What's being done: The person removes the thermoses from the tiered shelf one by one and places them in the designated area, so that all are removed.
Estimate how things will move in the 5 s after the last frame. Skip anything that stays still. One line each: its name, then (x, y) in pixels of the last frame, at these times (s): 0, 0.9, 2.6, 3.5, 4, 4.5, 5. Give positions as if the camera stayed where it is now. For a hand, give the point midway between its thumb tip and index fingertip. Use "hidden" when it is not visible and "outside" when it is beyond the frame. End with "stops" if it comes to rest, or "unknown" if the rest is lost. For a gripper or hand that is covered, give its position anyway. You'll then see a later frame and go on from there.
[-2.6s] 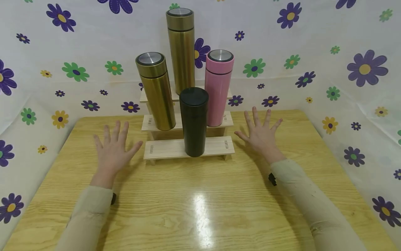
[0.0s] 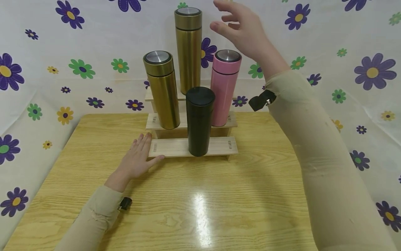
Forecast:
gold thermos: (189, 50) (189, 52) hidden (259, 77) (251, 93) (247, 98) (245, 100)
right hand: (216, 17) (185, 20) unknown

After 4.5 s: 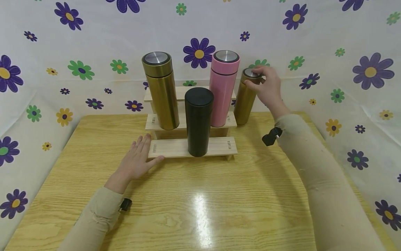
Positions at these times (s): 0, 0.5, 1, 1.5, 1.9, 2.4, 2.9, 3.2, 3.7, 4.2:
pink thermos: (223, 89) (223, 89) (223, 89) (223, 89) (223, 89) (223, 89) (222, 88) (222, 88) (224, 89) (243, 92)
right hand: (249, 77) (246, 79) (250, 82) (250, 82) (249, 72) (233, 58) (221, 65) (220, 66) (222, 66) (246, 67)

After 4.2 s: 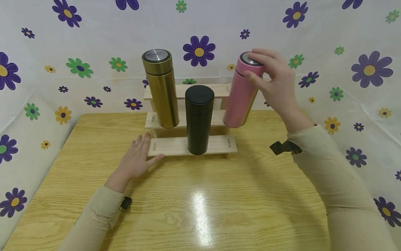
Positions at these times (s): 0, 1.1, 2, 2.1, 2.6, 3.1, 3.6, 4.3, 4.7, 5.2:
pink thermos: (242, 91) (277, 104) (276, 100) (275, 101) (276, 102) (277, 103) (278, 103) (278, 103) (281, 101) (281, 101)
right hand: (246, 66) (283, 80) (281, 79) (281, 79) (283, 82) (284, 83) (284, 83) (284, 80) (252, 76) (201, 94)

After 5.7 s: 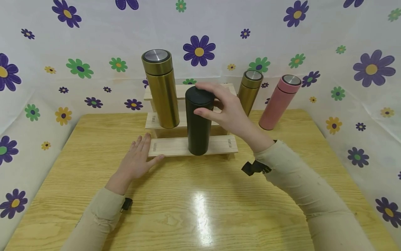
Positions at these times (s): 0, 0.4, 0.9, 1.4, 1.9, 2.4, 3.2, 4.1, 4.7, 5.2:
black thermos: (199, 121) (208, 120) (244, 110) (271, 114) (286, 118) (292, 121) (292, 121) (296, 120) stops
right hand: (198, 100) (211, 99) (250, 85) (279, 88) (295, 93) (302, 97) (303, 100) (235, 84) (168, 64) (153, 66)

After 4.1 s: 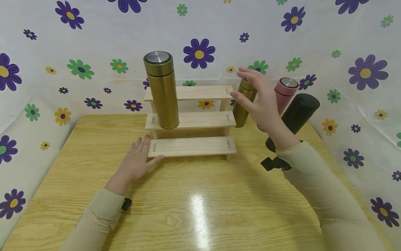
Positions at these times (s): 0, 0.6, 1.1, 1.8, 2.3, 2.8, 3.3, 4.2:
gold thermos: (163, 91) (163, 91) (163, 91) (180, 92) (227, 96) (259, 101) (262, 113) (259, 117)
right hand: (234, 85) (170, 65) (155, 67) (176, 66) (232, 69) (265, 77) (266, 90) (264, 96)

